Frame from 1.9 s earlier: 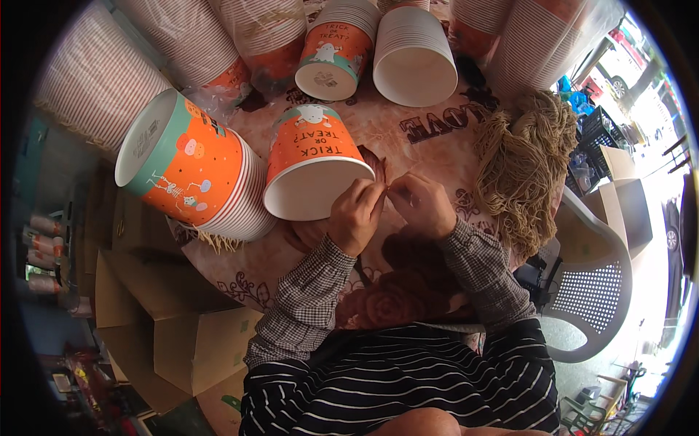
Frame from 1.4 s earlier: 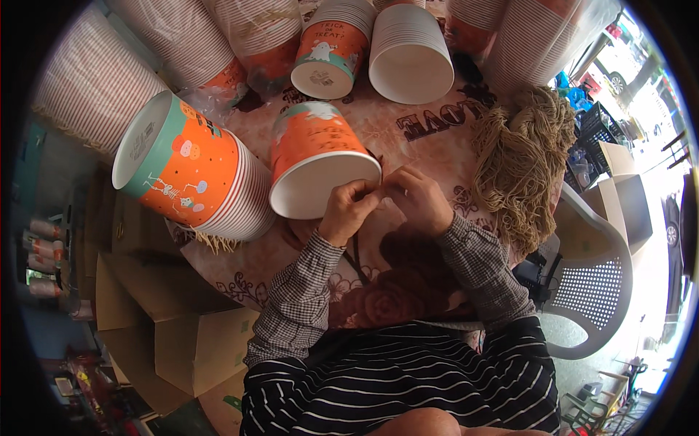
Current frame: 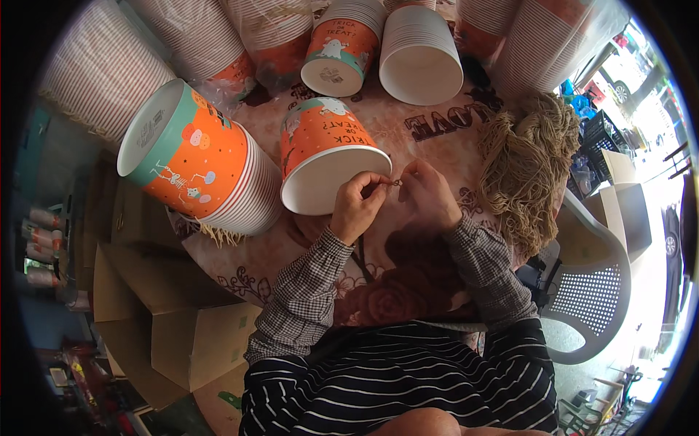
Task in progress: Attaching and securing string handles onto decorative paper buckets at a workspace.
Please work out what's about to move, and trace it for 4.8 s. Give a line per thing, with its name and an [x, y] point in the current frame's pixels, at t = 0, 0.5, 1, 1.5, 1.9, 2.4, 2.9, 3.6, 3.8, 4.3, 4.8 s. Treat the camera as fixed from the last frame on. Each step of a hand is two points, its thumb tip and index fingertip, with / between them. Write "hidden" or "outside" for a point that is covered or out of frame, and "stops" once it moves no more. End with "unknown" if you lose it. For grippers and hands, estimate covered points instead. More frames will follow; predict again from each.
orange Halloween paper bucket: [331, 156] [330, 157] [333, 155] [328, 158] [319, 158] [316, 146] [318, 140] [384, 115] [374, 139] [346, 143] [368, 148]
piece of tan twine: [394, 182] [396, 182] [387, 182] [379, 183] [381, 187] [389, 222] [391, 224] [366, 197] [381, 203] [400, 182] [363, 198]
left hand: [387, 184]/[387, 181] [388, 188]/[381, 186] [389, 187]/[384, 183] [393, 188]/[399, 189] [390, 187]/[395, 190] [373, 182]/[378, 181] [368, 178]/[370, 176] [341, 163]/[334, 163] [313, 159]/[308, 152] [291, 153]/[282, 148] [412, 207]/[404, 194]
right hand: [403, 176]/[403, 178] [410, 175]/[409, 178] [414, 170]/[415, 174] [399, 188]/[402, 184] [401, 213]/[402, 211] [411, 262]/[413, 264] [409, 256]/[412, 257] [437, 241]/[419, 235] [482, 186]/[463, 156] [445, 155]/[437, 155] [435, 164]/[428, 165]

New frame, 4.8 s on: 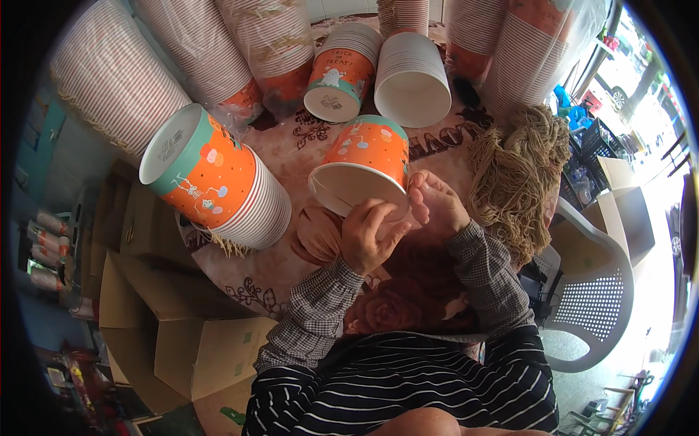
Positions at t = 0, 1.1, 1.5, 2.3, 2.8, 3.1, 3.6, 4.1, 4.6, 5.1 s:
orange Halloween paper bucket: [364, 167] [348, 163] [339, 162] [338, 161] [339, 160] [338, 158] [346, 158] [348, 159] stops
piece of tan twine: [360, 213] [389, 207] [387, 214] [388, 220] [379, 186] [379, 201] [378, 202] [378, 202] [377, 208] [329, 205]
left hand: [405, 220]/[397, 208] [389, 214]/[386, 211] [376, 203]/[375, 217] [404, 224]/[387, 202] [372, 210]/[364, 200] [374, 205]/[366, 195] [370, 207]/[362, 190] [374, 210]/[366, 189] [378, 214]/[373, 197] [374, 212]/[372, 204]
right hand: [426, 180]/[419, 181] [400, 209]/[396, 205] [397, 209]/[398, 209] [407, 211]/[407, 213] [411, 192]/[408, 191] [391, 204]/[393, 199] [390, 208]/[392, 201] [388, 212]/[390, 206] stops

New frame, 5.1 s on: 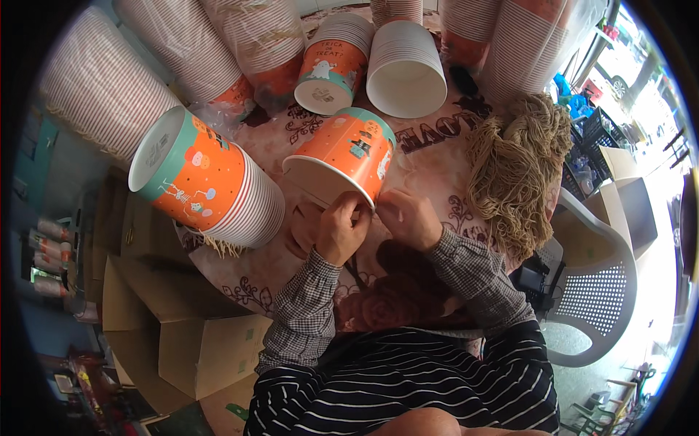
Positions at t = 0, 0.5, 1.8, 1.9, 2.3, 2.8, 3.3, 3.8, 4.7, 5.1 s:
orange Halloween paper bucket: [342, 158] [352, 157] [370, 151] [375, 150] [406, 140] [405, 139] [377, 146] [373, 146] [388, 146] [392, 145]
piece of tan twine: [322, 202] [316, 190] [374, 197] [374, 196] [384, 189] [396, 181] [386, 129] [386, 165] [411, 164] [421, 169]
left hand: [368, 208]/[366, 199] [374, 210]/[368, 201] [374, 208]/[374, 200] [377, 212]/[376, 204] [386, 207]/[381, 196] [396, 202]/[386, 172] [386, 197]/[382, 192] [383, 197]/[380, 192] [382, 196]/[385, 194] [385, 199]/[388, 199]
right hand: [383, 210]/[381, 202] [395, 214]/[382, 190] [382, 203]/[383, 200] [385, 195]/[385, 196] [386, 190]/[384, 193] [390, 188]/[388, 189] [389, 190]/[386, 191] [396, 181]/[386, 185] [404, 177]/[393, 180] [398, 178]/[386, 182]

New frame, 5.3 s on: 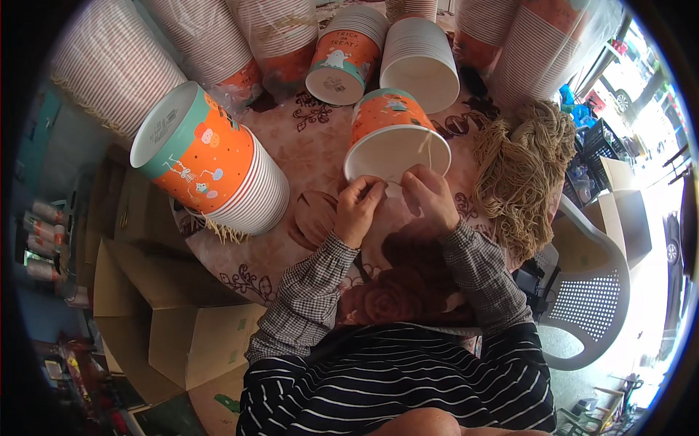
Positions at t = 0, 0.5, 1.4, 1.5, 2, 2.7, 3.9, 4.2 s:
orange Halloween paper bucket: [395, 138] [384, 138] [408, 140] [404, 140] [413, 144] [433, 145] [423, 144] [422, 143]
piece of tan twine: [426, 159] [401, 153] [443, 170] [441, 169] [394, 183] [395, 187] [396, 195] [441, 184]
left hand: [383, 184]/[387, 185] [376, 180]/[384, 186] [390, 193]/[396, 190] [391, 196]/[391, 192] [381, 191]/[377, 187] [380, 188]/[389, 192] [389, 189]/[392, 189] [385, 190]/[389, 191]
right hand: [408, 175]/[396, 178] [399, 186]/[387, 172] [402, 187]/[400, 181] [402, 187]/[401, 180] [411, 179]/[412, 172] [411, 188]/[408, 180] [399, 193]/[399, 189] [400, 200]/[403, 192]

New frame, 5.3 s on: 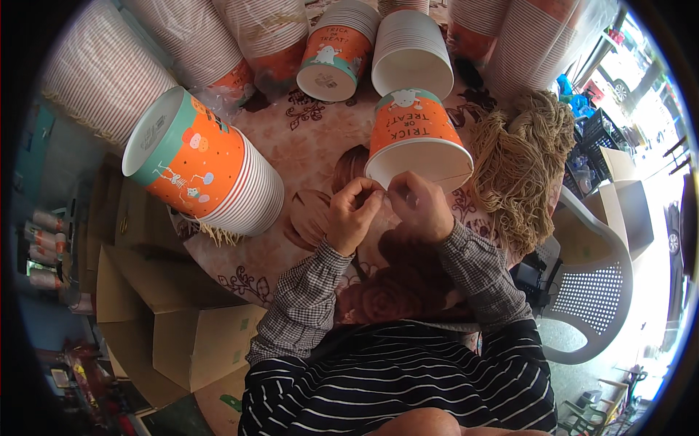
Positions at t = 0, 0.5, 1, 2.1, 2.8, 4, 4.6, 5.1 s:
orange Halloween paper bucket: [417, 140] [417, 140] [418, 140] [419, 140] [414, 144] [401, 164] [380, 172] [379, 170]
piece of tan twine: [439, 180] [438, 179] [454, 177] [436, 178] [443, 178] [403, 151] [420, 171] [391, 226]
left hand: [379, 190]/[380, 191] [373, 187]/[379, 189] [380, 187]/[385, 186] [383, 189]/[379, 181] [388, 193]/[387, 190] [346, 177]/[344, 171] [364, 228]/[366, 223] [375, 228]/[377, 221]
right hand: [395, 196]/[397, 188] [390, 195]/[392, 188] [398, 185]/[397, 180] [404, 181]/[407, 177] [403, 182]/[407, 178] [487, 109]/[486, 105] [457, 118]/[457, 115] [427, 216]/[421, 201]

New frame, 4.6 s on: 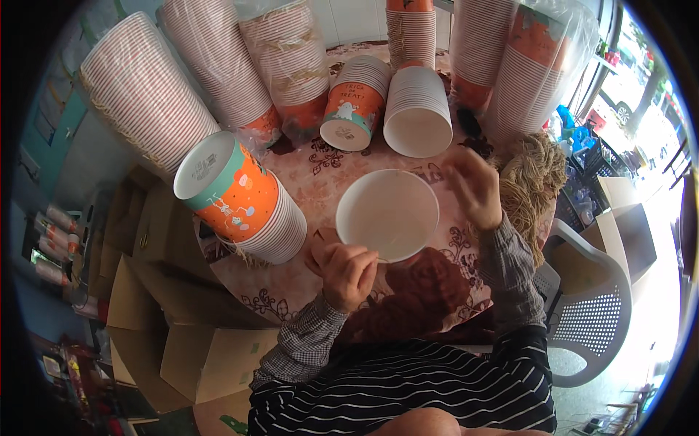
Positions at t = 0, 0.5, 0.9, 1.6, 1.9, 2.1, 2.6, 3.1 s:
piece of tan twine: [421, 213] [396, 257] [425, 232] [404, 265] [437, 207] [431, 223] [416, 247] [411, 249]
left hand: [374, 257]/[376, 253] [383, 258]/[385, 252] [383, 263]/[382, 258] [383, 266]/[384, 262] [374, 265]/[381, 257] [364, 223]/[366, 214] [393, 169]/[390, 164] [391, 164]/[386, 168]
right hand: [448, 171]/[448, 168] [424, 248]/[419, 236] [403, 278]/[396, 264] [424, 279]/[421, 264] [447, 233]/[443, 220] [442, 190]/[439, 181] [404, 172]/[405, 169] [403, 168]/[405, 168]

